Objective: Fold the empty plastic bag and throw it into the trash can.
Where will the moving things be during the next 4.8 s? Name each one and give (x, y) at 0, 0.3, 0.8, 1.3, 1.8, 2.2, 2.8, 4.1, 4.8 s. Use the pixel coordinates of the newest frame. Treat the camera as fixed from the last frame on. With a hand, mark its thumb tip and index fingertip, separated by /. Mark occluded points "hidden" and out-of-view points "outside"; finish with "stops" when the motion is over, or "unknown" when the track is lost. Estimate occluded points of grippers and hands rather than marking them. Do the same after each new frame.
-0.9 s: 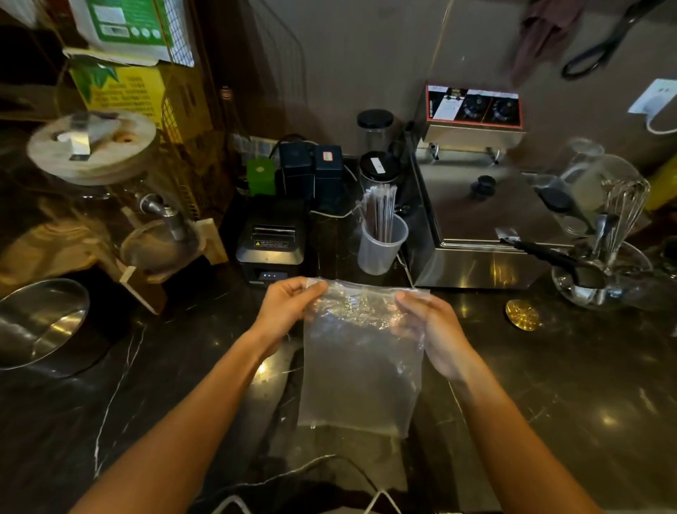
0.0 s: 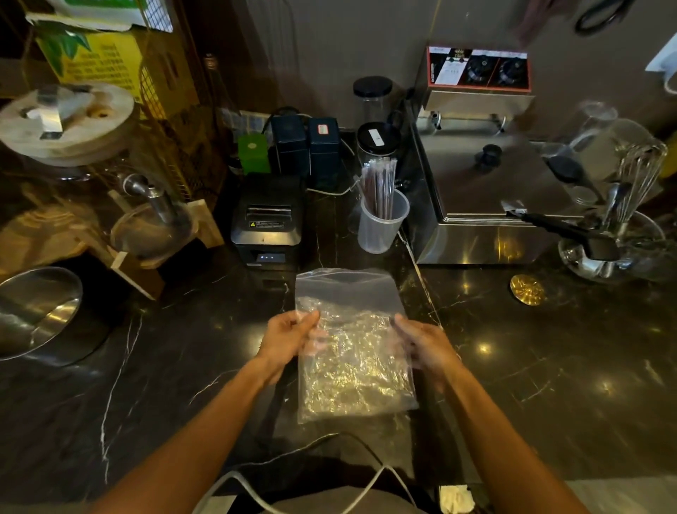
clear plastic bag: (353, 344) (361, 341) (350, 328) (355, 325) (364, 341) (352, 322) (356, 328) (376, 328) (363, 331)
left hand: (317, 314)/(320, 327) (320, 316)/(323, 335) (315, 302)/(316, 324) (322, 301)/(320, 320) (320, 313)/(323, 321) (311, 300)/(311, 301) (323, 290)/(313, 281) (352, 326)/(358, 320) (348, 307)/(351, 309)
right hand: (395, 320)/(387, 333) (408, 315)/(401, 336) (396, 326)/(388, 352) (404, 322)/(401, 338) (404, 313)/(399, 295) (397, 315)/(390, 303) (407, 316)/(415, 314) (399, 322)/(394, 322) (391, 327)/(382, 337)

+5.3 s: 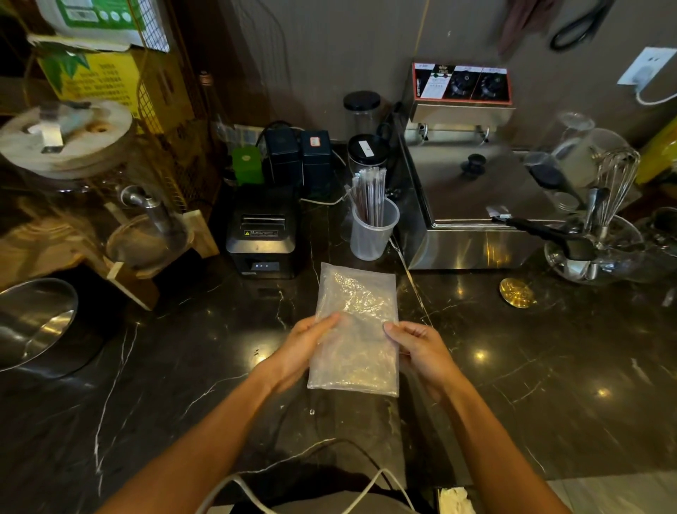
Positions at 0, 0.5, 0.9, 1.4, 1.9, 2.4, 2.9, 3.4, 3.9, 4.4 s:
clear plastic bag: (357, 330) (365, 339) (368, 345) (365, 353) (359, 353) (362, 353) (444, 439) outside outside outside
left hand: (339, 317)/(348, 324) (334, 321)/(351, 314) (333, 324)/(337, 335) (350, 325)/(357, 322) (353, 327)/(357, 326) (344, 325)/(353, 329) (424, 409)/(424, 410) outside outside outside
right hand: (384, 328)/(378, 337) (397, 328)/(391, 321) (408, 313)/(392, 315) (385, 345)/(387, 335) (367, 326)/(366, 329) (400, 335)/(398, 336) (474, 447)/(469, 444) outside outside outside

